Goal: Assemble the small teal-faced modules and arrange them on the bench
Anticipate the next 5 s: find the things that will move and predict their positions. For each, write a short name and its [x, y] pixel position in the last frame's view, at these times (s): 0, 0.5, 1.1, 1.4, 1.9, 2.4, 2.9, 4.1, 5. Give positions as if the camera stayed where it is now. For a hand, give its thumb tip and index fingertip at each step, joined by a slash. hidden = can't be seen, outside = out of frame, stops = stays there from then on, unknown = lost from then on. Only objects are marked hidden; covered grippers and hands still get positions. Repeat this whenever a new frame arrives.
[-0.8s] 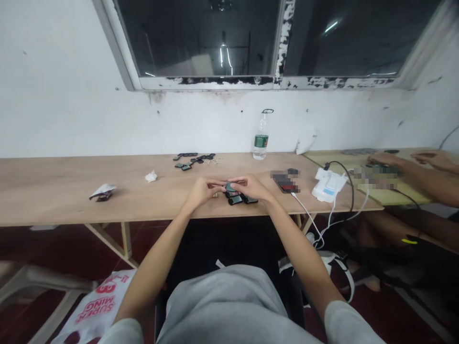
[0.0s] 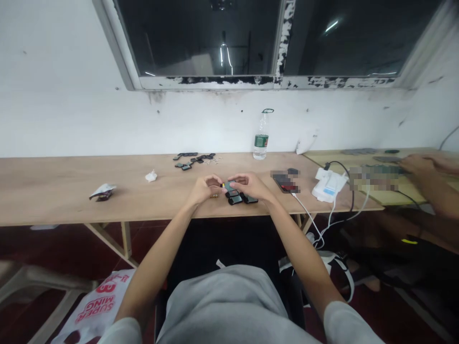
teal-faced black module: [229, 185] [250, 183] [244, 187] stops
teal-faced black module: [245, 195] [245, 195] [245, 195] [245, 192] [246, 182] [234, 183] [232, 183] [246, 192] [246, 191]
small brass insert: [223, 185] [245, 185] [239, 187] [239, 187] hidden hidden hidden hidden hidden
small brass insert: hidden [208, 194] [208, 194] [206, 194] [204, 192] [224, 185] hidden hidden hidden
left hand: [227, 190]/[222, 184] [214, 200]/[215, 193] [208, 199]/[208, 195] [207, 197]/[207, 195] [206, 194]/[206, 194] [224, 186]/[230, 182] [226, 184]/[231, 181] [213, 199]/[213, 192] [210, 186]/[211, 185]
right hand: [230, 185]/[227, 181] [252, 181]/[251, 181] [246, 192]/[252, 194] [244, 192]/[251, 194] [245, 183]/[248, 182] [233, 181]/[233, 180] [230, 180]/[229, 180] [247, 190]/[252, 190] [251, 202]/[255, 197]

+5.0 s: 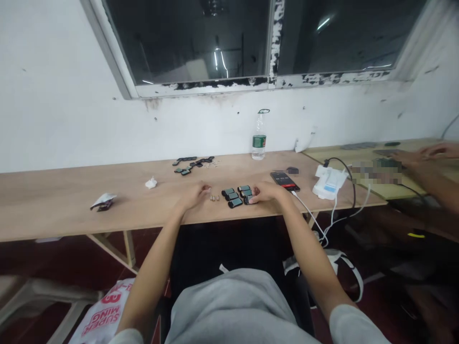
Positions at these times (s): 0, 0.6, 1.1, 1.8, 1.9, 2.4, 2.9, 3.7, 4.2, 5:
teal-faced black module: [250, 200] [239, 186] [232, 191] [254, 200] [253, 201] hidden hidden [252, 202] stops
teal-faced black module: [235, 203] [235, 203] [235, 203] [235, 203] [235, 203] [236, 202] [232, 201] [233, 190] [230, 196] [236, 205]
small brass insert: [209, 191] [230, 188] [226, 190] hidden hidden hidden hidden hidden hidden hidden
small brass insert: [212, 198] [212, 198] [212, 198] [212, 198] [212, 198] [211, 198] [216, 196] [224, 191] [224, 196] hidden
left hand: [211, 190]/[211, 189] [231, 190]/[234, 186] [230, 196]/[225, 189] [219, 200]/[216, 192] [219, 201]/[216, 193] [215, 201]/[214, 196] unknown
right hand: [252, 203]/[256, 198] [236, 187]/[235, 186] [232, 191]/[228, 189] [253, 200]/[255, 198] [252, 200]/[256, 198] [236, 204]/[242, 202] [234, 205]/[240, 200] [229, 188]/[230, 187] [229, 195]/[226, 194] [236, 193]/[236, 196]

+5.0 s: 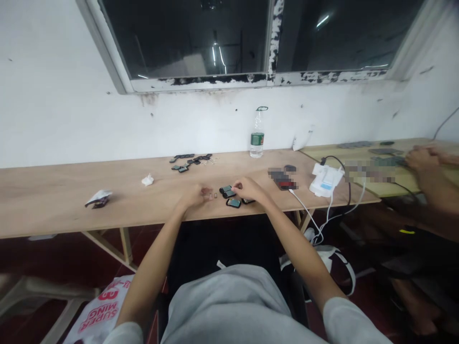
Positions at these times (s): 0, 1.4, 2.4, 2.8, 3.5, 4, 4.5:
small brass insert: [211, 196] [216, 197] [219, 186] [220, 187] hidden hidden hidden
left hand: [216, 199]/[213, 193] [223, 198]/[225, 198] [221, 187]/[224, 185] [224, 192]/[220, 185] [218, 198]/[218, 195] stops
right hand: [233, 191]/[233, 194] [227, 195]/[229, 196] [227, 184]/[228, 184] [226, 188]/[226, 186] [230, 189]/[227, 191] [232, 186]/[230, 189] [233, 188]/[228, 184]

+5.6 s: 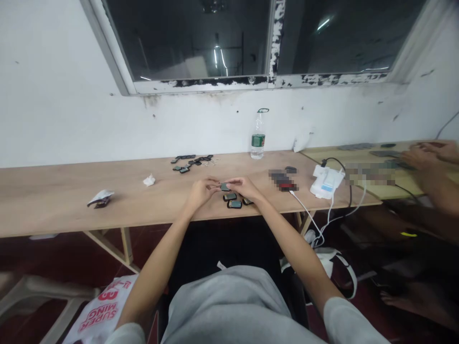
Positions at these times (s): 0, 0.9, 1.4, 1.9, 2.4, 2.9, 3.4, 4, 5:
teal-faced black module: [248, 202] [249, 201] [250, 200] [241, 197] stops
teal-faced black module: [235, 204] [235, 204] [235, 201] [225, 198] stops
left hand: [222, 188]/[221, 187] [234, 208]/[236, 190] [240, 205]/[239, 192] [231, 200]/[232, 192] [228, 197]/[229, 187] [204, 187]/[204, 187] [205, 190]/[205, 190] [215, 193]/[222, 190] [216, 194]/[220, 191]
right hand: [225, 186]/[223, 184] [233, 187]/[230, 187] [247, 199]/[242, 191] [237, 198]/[232, 191] [241, 190]/[238, 187] [251, 185]/[250, 185] [250, 187]/[249, 187] [245, 186]/[239, 188] [253, 187]/[247, 184]

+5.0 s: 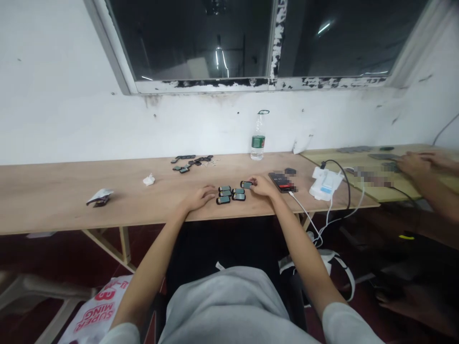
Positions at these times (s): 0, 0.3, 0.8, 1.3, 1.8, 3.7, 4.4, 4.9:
teal-faced black module: [247, 184] [244, 183] [228, 186] [227, 187] [228, 185] [239, 182] [230, 183] [230, 184]
left hand: [215, 195]/[219, 192] [218, 191]/[219, 190] [224, 189]/[226, 185] [222, 193]/[223, 190] [221, 191]/[224, 188] [215, 188]/[215, 191] [224, 192]/[226, 188] [223, 192]/[226, 189]
right hand: [252, 188]/[246, 185] [248, 182]/[245, 180] [227, 185]/[228, 183] [226, 186]/[227, 184] [227, 184]/[229, 182] [235, 185]/[240, 184] [227, 186]/[231, 183] [227, 186]/[231, 183]

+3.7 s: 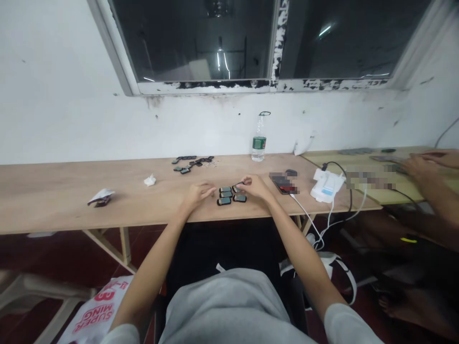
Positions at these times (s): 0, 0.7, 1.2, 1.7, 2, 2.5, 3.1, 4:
teal-faced black module: [240, 183] [231, 184] [232, 185] [233, 184] [244, 190] [241, 187] [241, 187] hidden
teal-faced black module: [240, 198] [240, 198] [240, 198] [240, 198] [240, 198] [240, 198] [240, 198] [234, 189]
left hand: [216, 189]/[216, 192] [225, 193]/[227, 189] [225, 193]/[228, 190] [214, 184]/[214, 182] [209, 192]/[209, 193] [213, 196]/[215, 192] [214, 195]/[216, 196] [228, 195]/[230, 191]
right hand: [236, 186]/[242, 185] [228, 187]/[232, 184] [228, 187]/[233, 184] [234, 182]/[235, 181] [247, 189]/[247, 189] [242, 192]/[245, 192] [241, 201]/[244, 199] [234, 188]/[233, 187]

